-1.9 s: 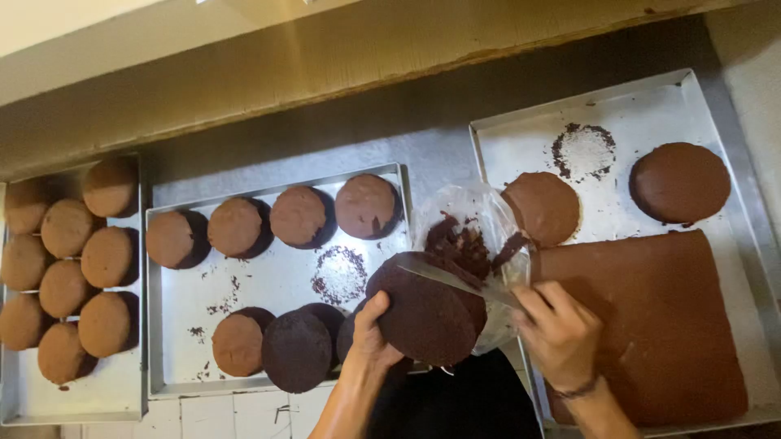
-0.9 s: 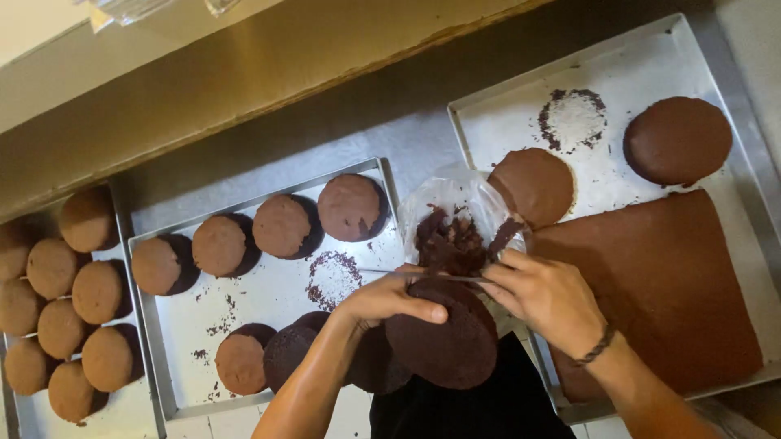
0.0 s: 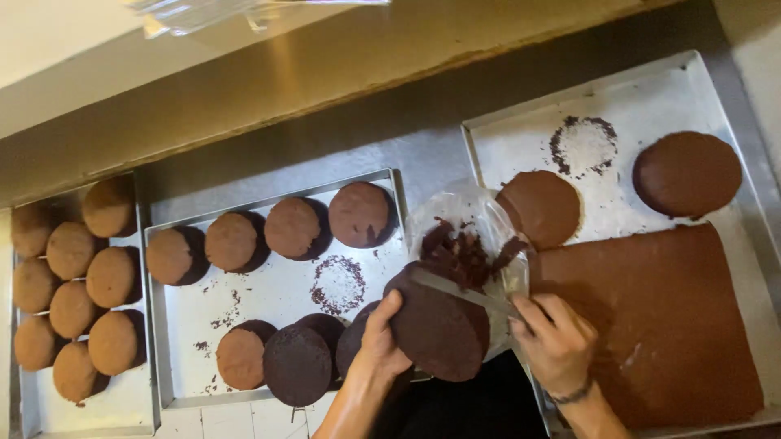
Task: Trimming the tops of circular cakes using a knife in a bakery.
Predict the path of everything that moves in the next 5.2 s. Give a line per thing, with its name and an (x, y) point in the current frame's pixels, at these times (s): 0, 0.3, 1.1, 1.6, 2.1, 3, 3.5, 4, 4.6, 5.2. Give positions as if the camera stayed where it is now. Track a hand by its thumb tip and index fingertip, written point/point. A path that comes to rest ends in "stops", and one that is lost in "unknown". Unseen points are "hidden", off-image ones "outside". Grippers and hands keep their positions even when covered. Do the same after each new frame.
long knife with black handle: (478, 298) (468, 301) (481, 308) (494, 265) (479, 311) (478, 324) (522, 280) (505, 304) (517, 266) (177, 302)
round chocolate cake: (437, 322) (443, 341) (444, 353) (439, 310) (437, 335) (440, 367) (472, 324) (444, 325) (448, 309) (145, 397)
left hand: (390, 291)/(428, 276) (409, 306)/(431, 289) (443, 329)/(447, 301) (385, 302)/(423, 265) (393, 293)/(436, 285) (452, 345)/(454, 334) (396, 278)/(459, 267) (387, 293)/(438, 279) (375, 314)/(425, 285) (194, 402)/(132, 387)
right hand: (521, 318)/(525, 300) (512, 314)/(513, 298) (501, 316)/(513, 311) (498, 308)/(487, 313) (515, 323)/(519, 306) (521, 338)/(524, 324) (520, 307)/(482, 318) (543, 328)/(548, 311) (512, 320)/(509, 342) (202, 351)/(210, 337)

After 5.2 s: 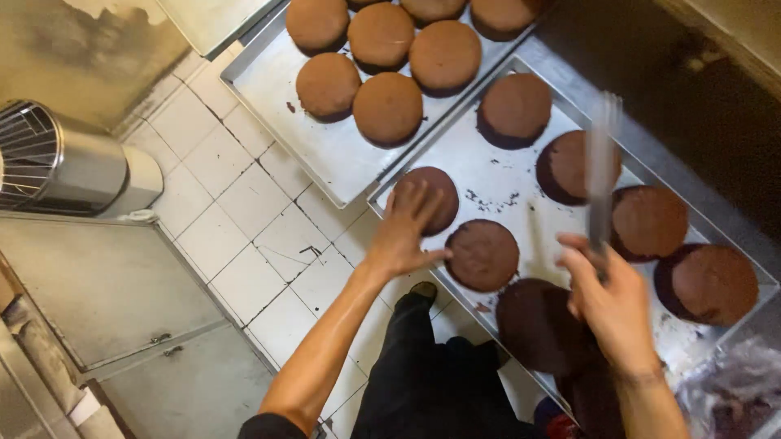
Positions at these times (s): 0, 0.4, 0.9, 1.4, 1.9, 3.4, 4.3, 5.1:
long knife with black handle: (600, 195) (445, 165) (530, 176) outside outside outside outside outside
round chocolate cake: outside outside outside outside outside outside outside (740, 421)
left hand: (449, 248)/(434, 186) (414, 240)/(383, 177) (417, 227)/(394, 181) outside outside outside outside (759, 382)/(749, 379)
right hand: (569, 255)/(562, 242) (452, 200)/(459, 187) (547, 225)/(551, 217) outside outside outside outside outside

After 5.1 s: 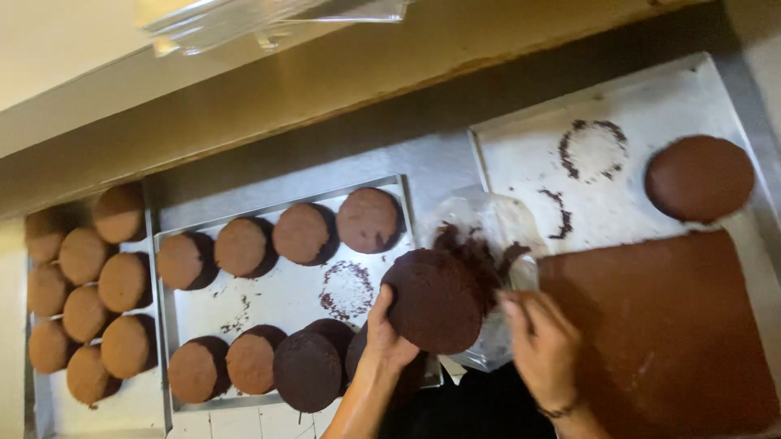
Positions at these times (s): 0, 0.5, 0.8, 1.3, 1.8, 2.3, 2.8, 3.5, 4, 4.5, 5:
long knife with black handle: (488, 290) (496, 302) (472, 302) (461, 313) (525, 264) (477, 297) (463, 309) (499, 313) (553, 258) (211, 325) (207, 320)
round chocolate cake: (433, 301) (430, 323) (436, 339) (439, 361) (463, 302) (426, 314) (434, 351) (431, 356) (481, 309) (235, 397) (223, 382)
left hand: (383, 287)/(422, 263) (383, 291)/(420, 272) (402, 304)/(433, 287) (440, 337)/(453, 312) (377, 312)/(432, 260) (386, 295)/(423, 276) (402, 324)/(428, 291) (438, 357)/(465, 301) (428, 306)/(442, 278) (216, 435)/(229, 400) (215, 417)/(206, 398)
right hand: (510, 301)/(507, 291) (523, 315)/(528, 300) (516, 314)/(515, 296) (507, 330)/(507, 306) (514, 303)/(490, 315) (517, 316)/(517, 296) (517, 320)/(512, 304) (539, 331)/(534, 304) (546, 331)/(524, 313) (233, 376)/(242, 341) (223, 347)/(245, 330)

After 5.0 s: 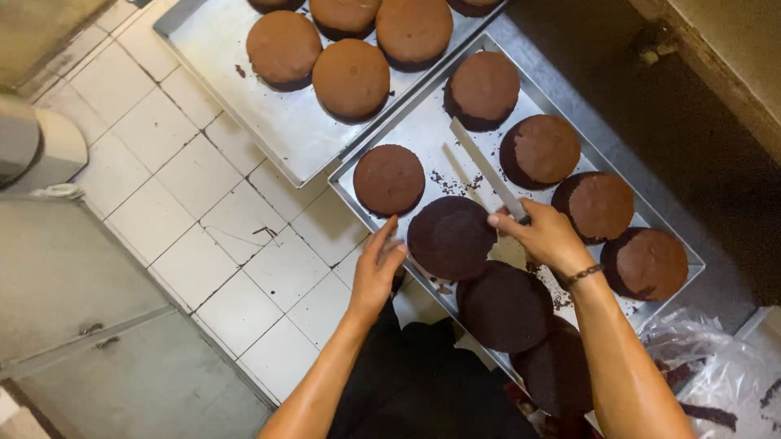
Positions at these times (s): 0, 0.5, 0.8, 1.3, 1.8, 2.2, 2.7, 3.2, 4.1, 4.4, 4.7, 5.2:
long knife with black handle: (493, 178) (479, 184) (481, 176) (513, 174) outside outside outside outside outside outside outside (741, 420)
round chocolate cake: (450, 238) (453, 234) (450, 238) (473, 234) stops
left hand: (403, 248)/(393, 216) (414, 272)/(400, 227) (412, 280)/(404, 240) (425, 284)/(418, 254) (710, 364)/(713, 346) outside/(767, 400) outside outside (747, 405)/(714, 381) outside/(742, 409) outside/(733, 425) outside/(734, 391)
right hand: (491, 218)/(499, 219) (488, 217)/(499, 222) (489, 214)/(497, 217) (524, 215)/(525, 213) outside outside outside outside outside outside outside outside/(693, 429)

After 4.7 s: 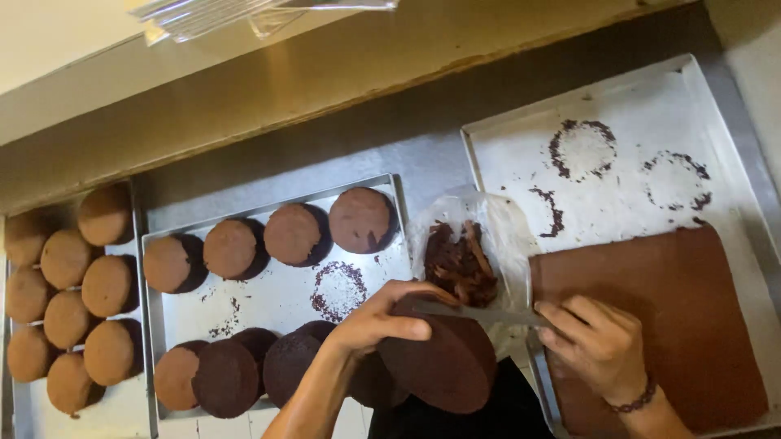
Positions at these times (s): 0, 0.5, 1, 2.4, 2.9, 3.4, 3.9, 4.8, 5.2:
long knife with black handle: (488, 315) (515, 253) (501, 316) (499, 250) (494, 285) (497, 314) (448, 305) (468, 273) (465, 287)
round chocolate cake: (437, 354) (471, 324) (428, 319) (466, 329) (418, 296) (425, 330) (438, 356) (419, 302) (446, 341)
left hand: (424, 329)/(452, 302) (415, 268)/(457, 261) (377, 297)/(421, 277) (442, 281)/(449, 279) (370, 281)/(412, 257) (382, 293)/(420, 277) (423, 323)/(440, 301) (373, 292)/(417, 270) (404, 312)/(441, 293)
right hand: (536, 325)/(544, 309) (529, 291)/(498, 299) (533, 329)/(540, 314) (519, 289)/(487, 303) (531, 305)/(534, 292) (519, 322)/(524, 301) (501, 319)/(501, 302) (499, 308)/(496, 295) (489, 301)/(486, 283)

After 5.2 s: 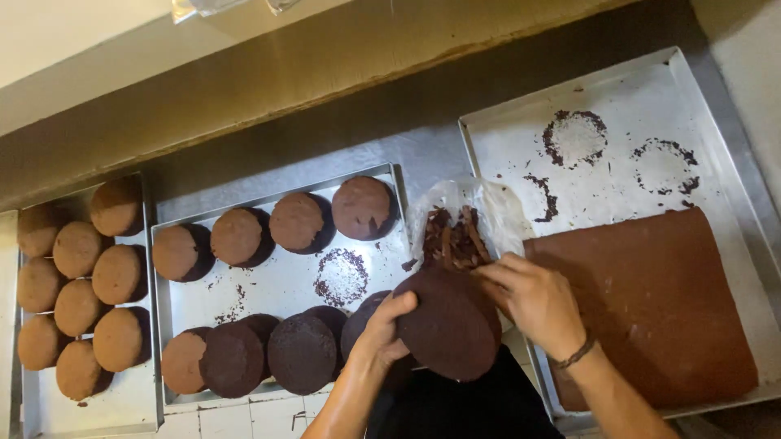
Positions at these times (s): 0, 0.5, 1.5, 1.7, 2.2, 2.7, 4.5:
long knife with black handle: (464, 272) (456, 235) (159, 339) (139, 327) (143, 331) (157, 327) (671, 408)
round chocolate cake: (445, 323) (378, 341) (136, 400) (129, 400) (134, 396) (131, 402) (163, 397)
clear plastic bag of cake trimmings: (464, 239) (464, 239) (464, 239) (464, 239) (464, 239) (464, 239) (465, 258)
left hand: (406, 294)/(440, 278) (314, 373)/(329, 327) (166, 412)/(172, 395) (182, 420)/(191, 407) (165, 414)/(167, 403) (150, 411)/(151, 396) (432, 288)/(416, 246)
right hand: (486, 285)/(483, 267) (449, 302)/(440, 274) (166, 357)/(194, 339) (154, 350)/(173, 335) (161, 349)/(179, 338) (171, 348)/(192, 336) (615, 396)/(639, 395)

